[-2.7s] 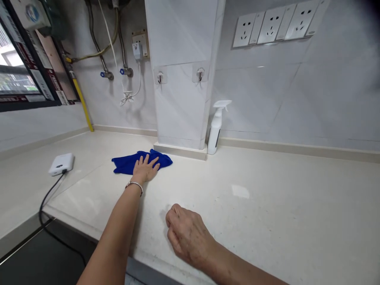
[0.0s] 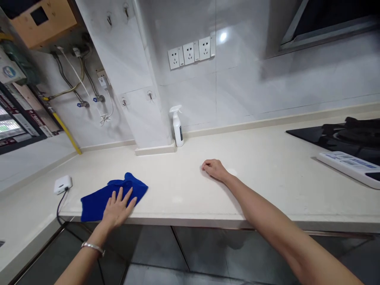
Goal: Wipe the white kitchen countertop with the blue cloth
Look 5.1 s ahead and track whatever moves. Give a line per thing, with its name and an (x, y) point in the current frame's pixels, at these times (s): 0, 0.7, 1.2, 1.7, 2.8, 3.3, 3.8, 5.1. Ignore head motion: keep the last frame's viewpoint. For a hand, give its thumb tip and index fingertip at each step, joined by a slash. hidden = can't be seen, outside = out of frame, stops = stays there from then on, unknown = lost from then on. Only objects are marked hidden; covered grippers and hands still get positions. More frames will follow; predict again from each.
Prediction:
blue cloth: (114, 198) (188, 188) (156, 187) (112, 191) (153, 200) (123, 189) (110, 184) (164, 181)
left hand: (135, 200)/(133, 189) (206, 206)/(205, 189) (163, 198)/(165, 187) (129, 194)/(125, 186) (161, 218)/(163, 198) (135, 194)/(134, 184) (124, 183)/(120, 177) (179, 192)/(175, 179)

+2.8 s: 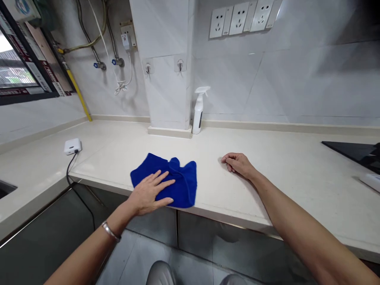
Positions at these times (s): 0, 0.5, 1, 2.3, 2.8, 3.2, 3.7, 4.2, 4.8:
blue cloth: (165, 180) (133, 163) (120, 155) (177, 164) (195, 182) (191, 176) (193, 157) (193, 153) (191, 167)
left hand: (172, 200)/(174, 181) (145, 171)/(144, 161) (133, 157)/(130, 151) (192, 179)/(189, 165) (203, 207)/(206, 186) (200, 195)/(200, 178) (209, 168)/(203, 158) (209, 163)/(202, 154) (195, 183)/(200, 173)

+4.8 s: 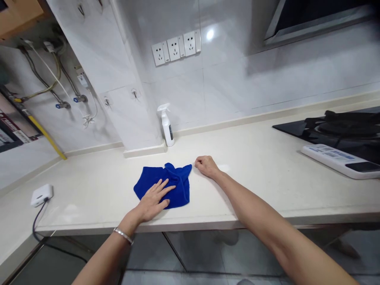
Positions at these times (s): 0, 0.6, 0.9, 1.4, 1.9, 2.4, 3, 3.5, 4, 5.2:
blue cloth: (164, 185) (167, 180) (169, 169) (171, 166) (176, 178) (172, 189) (156, 182) (146, 177) hidden (179, 194)
left hand: (170, 201)/(175, 188) (188, 183)/(176, 170) (187, 170)/(179, 161) (188, 167)/(181, 159) (196, 183)/(190, 170) (185, 199)/(184, 183) unknown

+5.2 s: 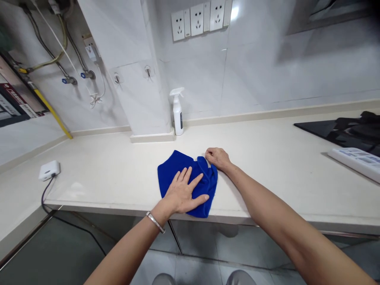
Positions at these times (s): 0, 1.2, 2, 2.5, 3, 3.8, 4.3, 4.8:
blue cloth: (188, 183) (120, 168) (192, 161) (200, 184) (162, 183) (137, 179) (160, 167) (186, 167)
left hand: (209, 197)/(201, 175) (140, 164)/(132, 158) (212, 167)/(206, 156) (218, 201)/(217, 182) (172, 194)/(175, 180) (149, 186)/(149, 174) (180, 170)/(175, 160) (210, 174)/(203, 162)
right hand: (208, 156)/(206, 158) (208, 155)/(206, 158) (219, 145)/(213, 145) (225, 147)/(221, 148) (220, 154)/(216, 156) (219, 155)/(215, 156) (218, 152)/(215, 154) (218, 151)/(215, 153)

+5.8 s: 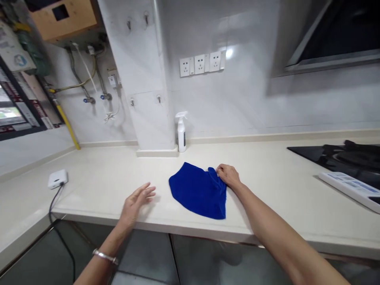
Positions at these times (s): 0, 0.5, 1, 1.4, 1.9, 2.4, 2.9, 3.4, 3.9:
blue cloth: (199, 191) (199, 191) (199, 191) (199, 191) (199, 191) (199, 191) (206, 194) (226, 211) (261, 202)
left hand: (145, 191)/(149, 187) (140, 196)/(164, 192) (154, 212)/(170, 206) (137, 252)/(148, 249) outside/(119, 274) outside/(122, 277) outside/(117, 279) outside (122, 196)/(124, 193)
right hand: (220, 170)/(216, 172) (219, 171)/(216, 173) (220, 171)/(216, 173) (220, 172)/(218, 174) (222, 172)/(221, 174) (227, 168)/(223, 165) (191, 194)/(190, 182) (214, 212)/(206, 196) (243, 198)/(241, 184)

